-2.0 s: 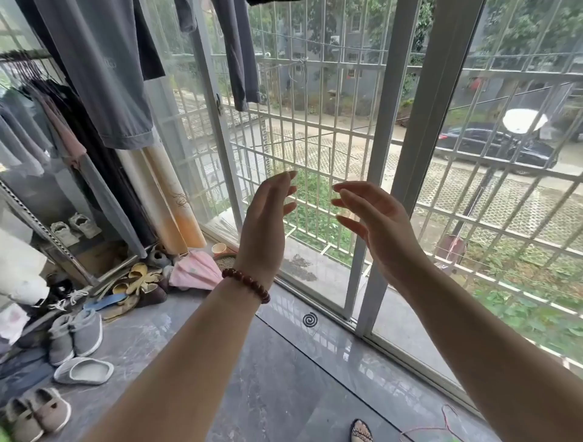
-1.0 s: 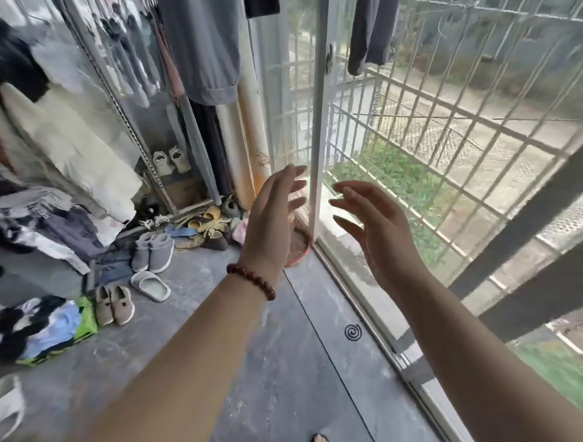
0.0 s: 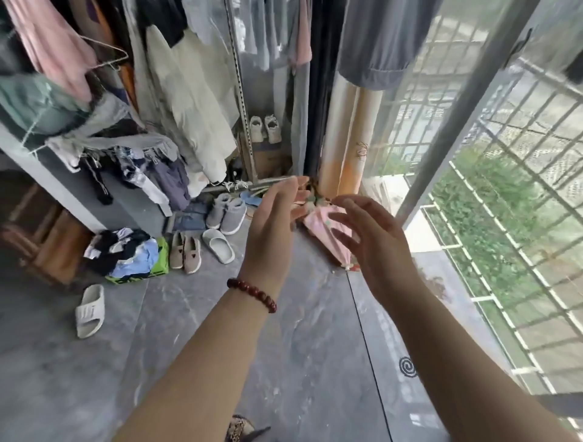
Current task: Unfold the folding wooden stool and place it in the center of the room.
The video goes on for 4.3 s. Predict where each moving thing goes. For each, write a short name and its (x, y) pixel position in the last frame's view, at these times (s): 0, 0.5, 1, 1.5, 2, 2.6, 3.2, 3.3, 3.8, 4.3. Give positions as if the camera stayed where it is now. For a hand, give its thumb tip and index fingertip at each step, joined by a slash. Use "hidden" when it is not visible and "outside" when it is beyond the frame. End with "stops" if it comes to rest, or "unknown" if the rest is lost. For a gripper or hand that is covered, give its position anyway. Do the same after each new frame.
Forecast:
left hand: (293, 175)/(311, 176) (130, 161)/(156, 161) (83, 135)/(107, 134) (25, 92)/(51, 96) outside outside outside outside outside outside
right hand: (340, 201)/(337, 204) (180, 184)/(175, 179) (128, 151)/(125, 148) (78, 111)/(75, 109) outside outside outside outside outside outside

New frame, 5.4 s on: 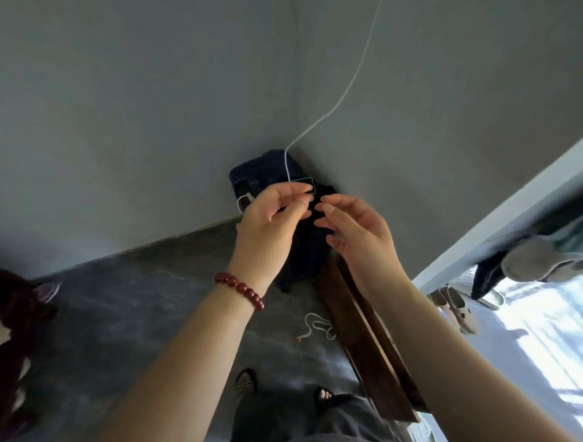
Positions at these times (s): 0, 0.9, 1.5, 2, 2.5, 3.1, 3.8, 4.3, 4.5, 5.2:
left hand: (306, 195)/(315, 187) (399, 250)/(410, 251) (496, 318)/(504, 318) (455, 316)/(467, 315) (410, 330)/(418, 329) (392, 331)/(396, 325) (379, 330)/(388, 330) (370, 320)/(386, 319) (370, 320)/(390, 316) (398, 359)/(397, 352)
right hand: (323, 206)/(320, 199) (398, 277)/(402, 271) (505, 319)/(509, 316) (476, 330)/(478, 327) (434, 331)/(436, 330) (410, 345)/(411, 340) (391, 338)/(402, 333) (385, 340)/(388, 337) (392, 340)/(395, 338) (422, 404)/(426, 405)

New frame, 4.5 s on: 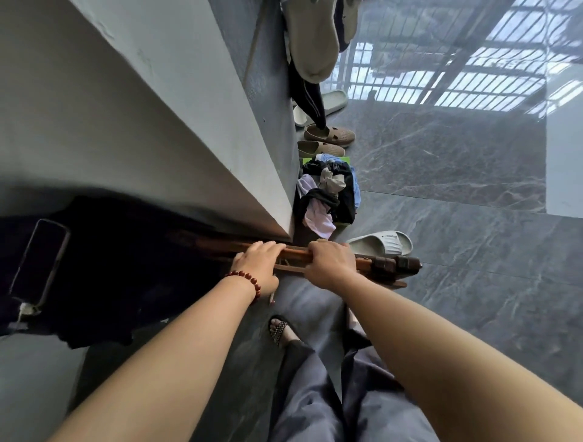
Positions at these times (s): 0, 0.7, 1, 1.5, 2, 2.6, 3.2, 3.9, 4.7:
left hand: (274, 274)/(284, 242) (325, 284)/(319, 274) (345, 294)/(327, 291) (364, 320)/(340, 320) (349, 368)/(329, 358) outside/(403, 436) outside outside outside
right hand: (307, 262)/(307, 253) (378, 294)/(381, 283) (396, 290)/(394, 282) (415, 313)/(413, 309) (416, 378)/(417, 378) outside outside outside outside

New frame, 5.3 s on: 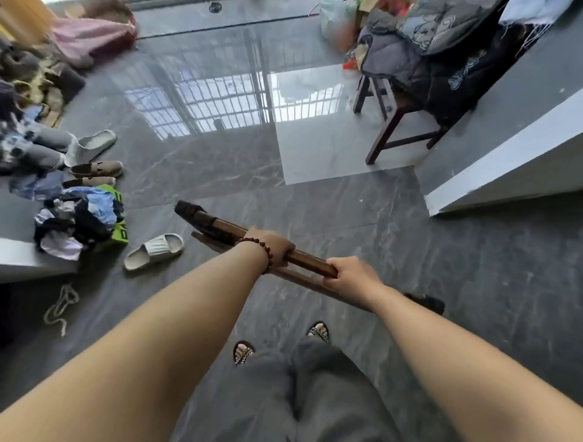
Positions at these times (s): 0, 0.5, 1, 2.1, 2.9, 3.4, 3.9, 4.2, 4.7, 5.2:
left hand: (287, 257)/(290, 255) (279, 280)/(282, 280) (267, 290)/(272, 287) (263, 319)/(273, 309) (302, 313)/(295, 300) (301, 314)/(300, 309) (307, 336)/(304, 319) (304, 339)/(301, 329) (307, 406)/(309, 369) (312, 399)/(304, 366)
right hand: (320, 277)/(325, 279) (319, 280)/(323, 279) (305, 291)/(311, 288) (292, 323)/(302, 320) (299, 313)/(301, 321) (292, 322)/(289, 313) (296, 361)/(304, 344) (301, 369)/(300, 359) (303, 401)/(315, 375) (308, 401)/(314, 374)

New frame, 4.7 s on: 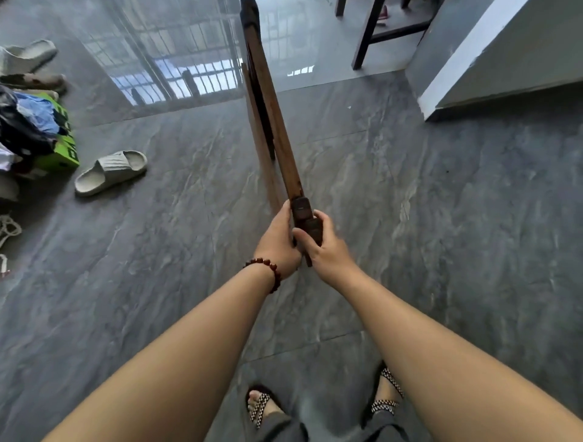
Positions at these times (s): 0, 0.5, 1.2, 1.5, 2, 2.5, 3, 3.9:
left hand: (300, 242)/(300, 197) (306, 254)/(295, 213) (307, 253)/(294, 224) (302, 256)/(286, 232) (298, 256)/(284, 244) (296, 255)/(287, 246) (296, 260)/(291, 250) (294, 275)/(294, 261)
right hand: (295, 227)/(309, 210) (302, 248)/(307, 218) (310, 262)/(313, 229) (309, 258)/(318, 233) (305, 257)/(310, 238) (304, 259)/(308, 243) (306, 264)/(313, 246) (304, 256)/(308, 247)

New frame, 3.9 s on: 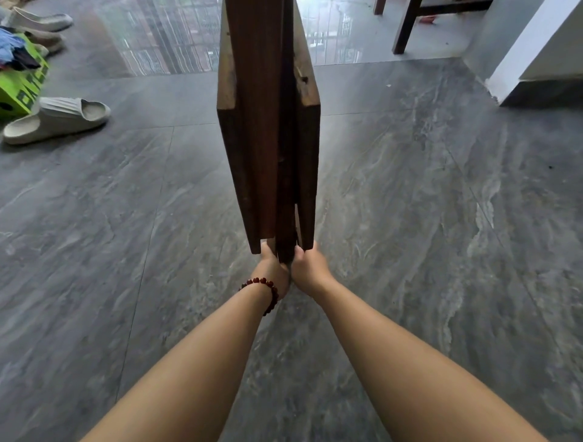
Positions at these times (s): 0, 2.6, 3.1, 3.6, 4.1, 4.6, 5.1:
left hand: (271, 289)/(278, 265) (268, 306)/(253, 296) (262, 309)/(249, 296) (255, 294)/(245, 285) (258, 270)/(249, 263) (260, 272)/(249, 267) (254, 282)/(245, 273)
right hand: (296, 249)/(306, 240) (303, 300)/(298, 302) (333, 300)/(330, 299) (327, 285)/(325, 282) (323, 262)/(322, 263) (320, 272)/(324, 265) (323, 278)/(328, 274)

